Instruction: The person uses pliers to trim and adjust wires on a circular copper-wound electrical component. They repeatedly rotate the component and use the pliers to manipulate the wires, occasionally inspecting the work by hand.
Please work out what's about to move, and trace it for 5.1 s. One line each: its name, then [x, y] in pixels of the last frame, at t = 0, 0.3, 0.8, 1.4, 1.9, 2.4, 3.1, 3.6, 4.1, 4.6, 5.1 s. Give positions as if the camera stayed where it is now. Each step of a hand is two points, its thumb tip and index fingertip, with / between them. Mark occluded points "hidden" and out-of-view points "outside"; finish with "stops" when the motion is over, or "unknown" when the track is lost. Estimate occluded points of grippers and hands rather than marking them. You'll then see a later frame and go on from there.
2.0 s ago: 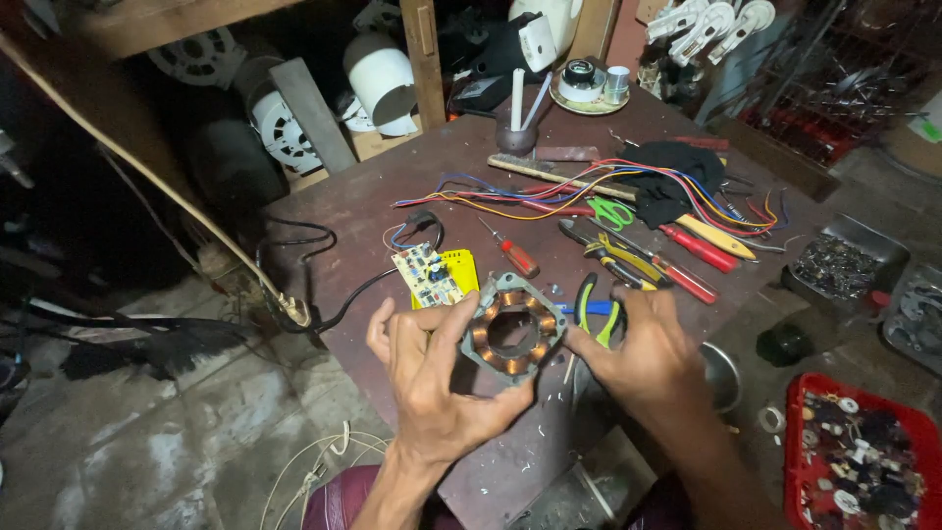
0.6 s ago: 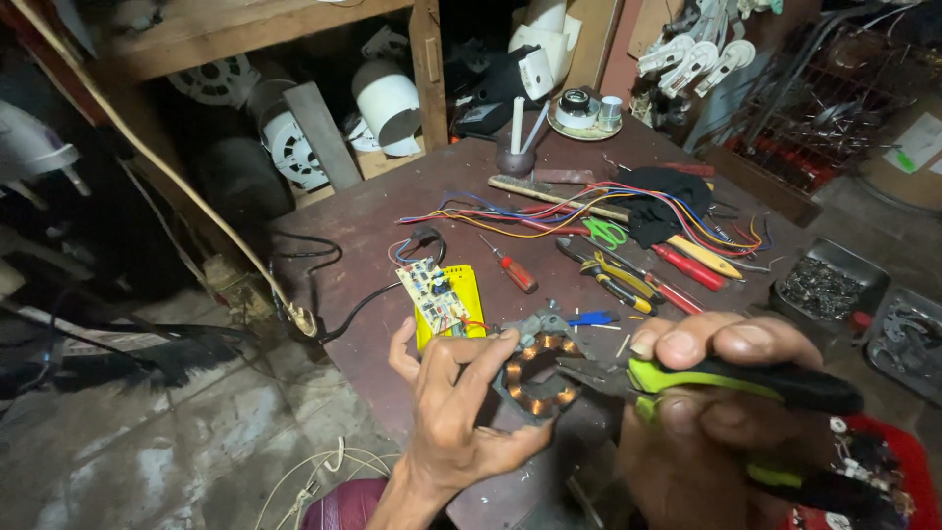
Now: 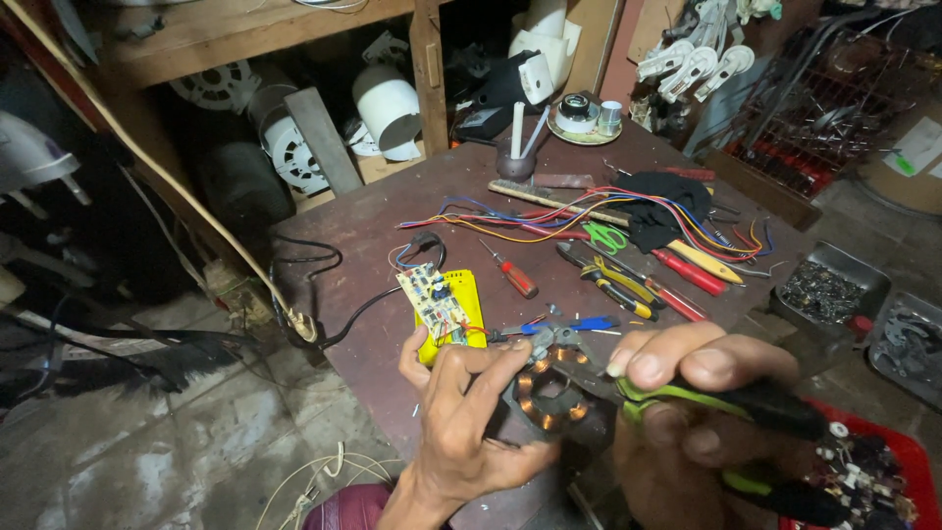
square motor stator with copper coils: [553, 389] [555, 387] [539, 376] [538, 372] [539, 372] [541, 370] [537, 364] [516, 345] [520, 348] [542, 365] [545, 366]
green and black needle-nose pliers: [670, 409] [704, 434] [563, 400] [635, 402] [642, 372] [636, 376] [685, 359] [617, 330] [588, 287] stops
left hand: [556, 419]/[528, 349] [564, 424]/[531, 348] [575, 425]/[504, 337] [560, 425]/[507, 334] [564, 431]/[512, 331] [555, 409]/[517, 334] [560, 406]/[509, 337] [542, 380]/[485, 325] [536, 380]/[485, 327] [555, 406]/[512, 345] [553, 403]/[519, 348]
right hand: [663, 422]/[695, 450] [664, 427]/[760, 411] [577, 505]/[631, 520] [685, 433]/[715, 380] [700, 368]/[768, 310] [731, 392]/[765, 317] [849, 347]/[798, 298] [625, 272]/[628, 281] [600, 293]/[624, 262] [545, 363]/[542, 309] [540, 367]/[542, 323]

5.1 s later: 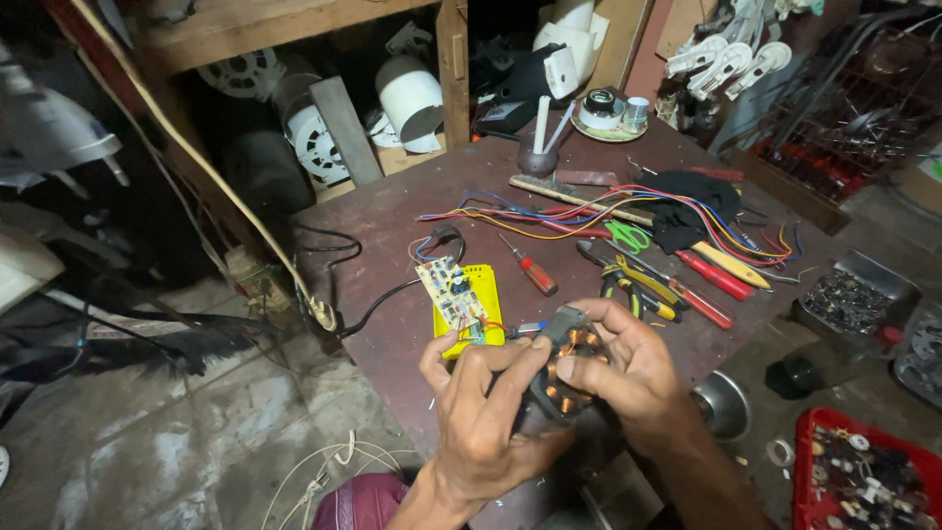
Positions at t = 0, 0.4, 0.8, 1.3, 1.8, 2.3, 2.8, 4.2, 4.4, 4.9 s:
square motor stator with copper coils: [568, 367] [564, 362] [541, 344] [548, 347] [541, 343] [549, 344] [555, 345] [563, 351] stops
green and black needle-nose pliers: [615, 287] [615, 287] [615, 287] [605, 345] [658, 336] [612, 411] [619, 413] [639, 420] [640, 419] [632, 423]
left hand: [577, 405]/[544, 348] [573, 402]/[536, 325] [559, 380]/[514, 324] [560, 385]/[522, 329] [549, 385]/[519, 327] [555, 388]/[529, 332] [557, 383]/[536, 333] [569, 383]/[540, 335] stops
right hand: [562, 368]/[565, 323] [569, 342]/[559, 314] [650, 378]/[598, 345] [608, 352]/[588, 321] [680, 304]/[626, 294] [610, 440]/[585, 368] [602, 435]/[577, 358] [599, 432]/[588, 345] [600, 433]/[588, 348] [612, 442]/[582, 356]

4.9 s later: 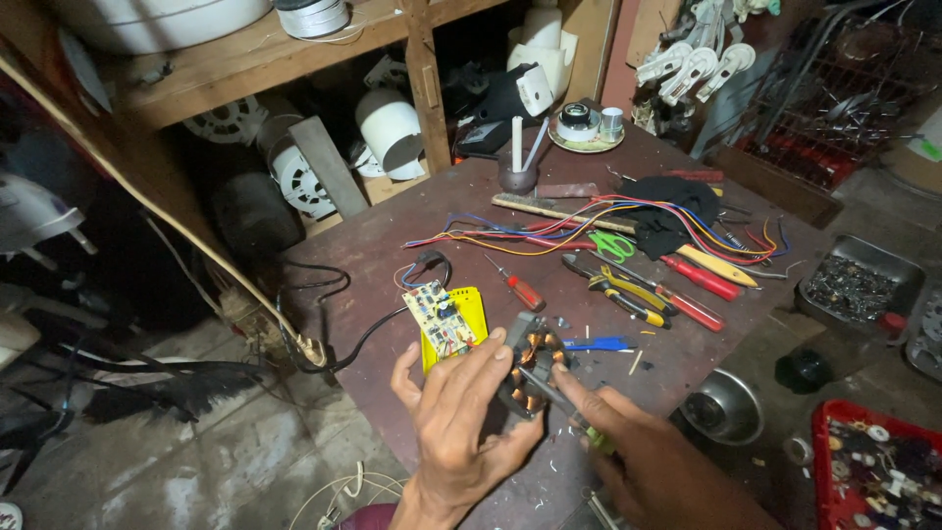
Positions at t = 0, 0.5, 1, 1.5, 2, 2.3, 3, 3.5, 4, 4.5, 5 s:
square motor stator with copper coils: [531, 367] [528, 360] [533, 352] [537, 363] [530, 371] [551, 383] [558, 394] [549, 397] [533, 407] [517, 407] [542, 418]
green and black needle-nose pliers: [589, 430] [586, 428] [592, 428] [591, 430] [610, 414] [623, 377] [617, 374] [675, 347] [596, 383] [589, 382] [589, 380]
left hand: [537, 395]/[507, 354] [533, 388]/[508, 349] [531, 396]/[520, 353] [533, 396]/[518, 353] [546, 405]/[508, 345] [554, 418]/[531, 363] [560, 428]/[543, 374] [560, 461]/[521, 354] [516, 478]/[512, 354] [490, 471]/[507, 354] [536, 484]/[518, 364]
right hand: [593, 450]/[558, 367] [585, 450]/[561, 359] [582, 446]/[570, 365] [577, 443]/[568, 372] [595, 430]/[586, 347] [570, 387]/[593, 337] [568, 391]/[590, 342] [638, 344]/[647, 314] [578, 403]/[569, 359] [589, 400]/[571, 358] [596, 424]/[606, 388]

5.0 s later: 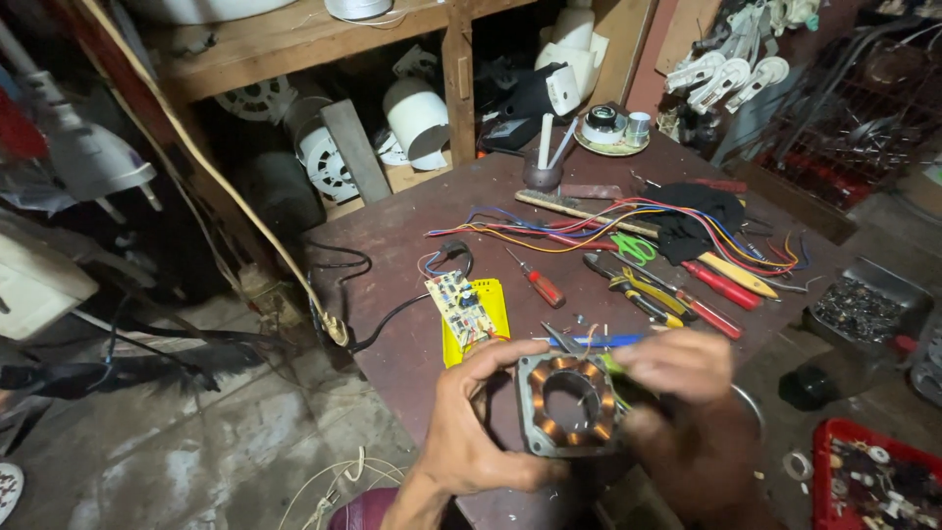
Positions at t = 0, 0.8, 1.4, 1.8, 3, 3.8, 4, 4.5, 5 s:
square motor stator with copper coils: [568, 403] [574, 404] [577, 397] [574, 392] [575, 386] [569, 383] [566, 382] [554, 380] [558, 377]
left hand: [561, 467]/[545, 350] [561, 468]/[557, 357] [557, 452]/[549, 346] [568, 454]/[545, 338] [588, 436]/[557, 349] [583, 442]/[546, 342] [570, 446]/[534, 333] [544, 444]/[528, 329] [575, 441]/[525, 331]
right hand: [626, 412]/[638, 377] [557, 435]/[572, 397] [561, 440]/[560, 385] [590, 421]/[560, 394] [580, 382]/[566, 375] [593, 375]/[576, 381] [625, 364]/[607, 365] [627, 362]/[620, 336] [610, 371]/[592, 350]

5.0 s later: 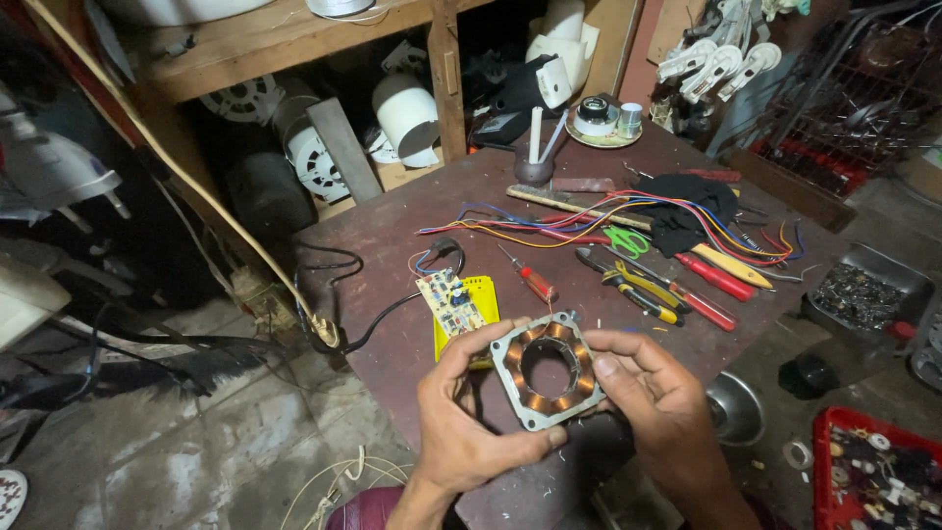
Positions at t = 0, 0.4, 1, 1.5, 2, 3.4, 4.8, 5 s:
square motor stator with copper coils: [548, 371] [553, 381] [560, 388] [551, 376] [557, 383] [562, 390] [572, 386] [575, 387]
left hand: [562, 435]/[511, 325] [577, 428]/[526, 347] [573, 422]/[548, 358] [574, 433]/[524, 334] [565, 447]/[525, 333] [554, 445]/[541, 337] [558, 427]/[547, 352] [560, 426]/[551, 353]
right hand: [600, 363]/[583, 343] [586, 376]/[579, 345] [580, 362]/[582, 362] [593, 367]/[602, 338] [612, 351]/[585, 337] [615, 356]/[587, 333] [606, 356]/[595, 328] [618, 346]/[599, 333]

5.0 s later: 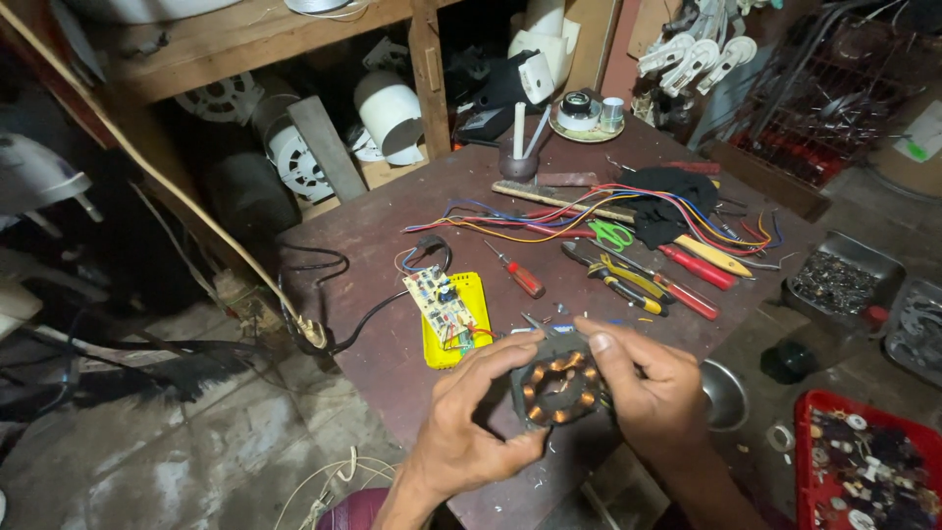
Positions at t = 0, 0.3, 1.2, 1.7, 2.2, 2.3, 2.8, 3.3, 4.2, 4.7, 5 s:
square motor stator with copper coils: [558, 381] [541, 364] [533, 352] [531, 357] [528, 367] [530, 368] [526, 373] [526, 365] [535, 374] [532, 372] [538, 390]
left hand: [543, 421]/[532, 348] [530, 405]/[515, 330] [558, 397]/[495, 312] [527, 383]/[498, 321] [533, 391]/[508, 325] [539, 386]/[507, 325] [540, 393]/[503, 328] [524, 396]/[498, 324] [522, 403]/[516, 333] [523, 409]/[505, 323] [538, 430]/[527, 337]
right hand: [599, 339]/[581, 326] [581, 355]/[577, 313] [545, 391]/[571, 341] [574, 369]/[566, 348] [563, 375]/[555, 339] [562, 374]/[558, 340] [567, 367]/[559, 338] [575, 346]/[557, 323] [572, 344]/[547, 342] [574, 342]/[560, 318] [563, 353]/[555, 328]

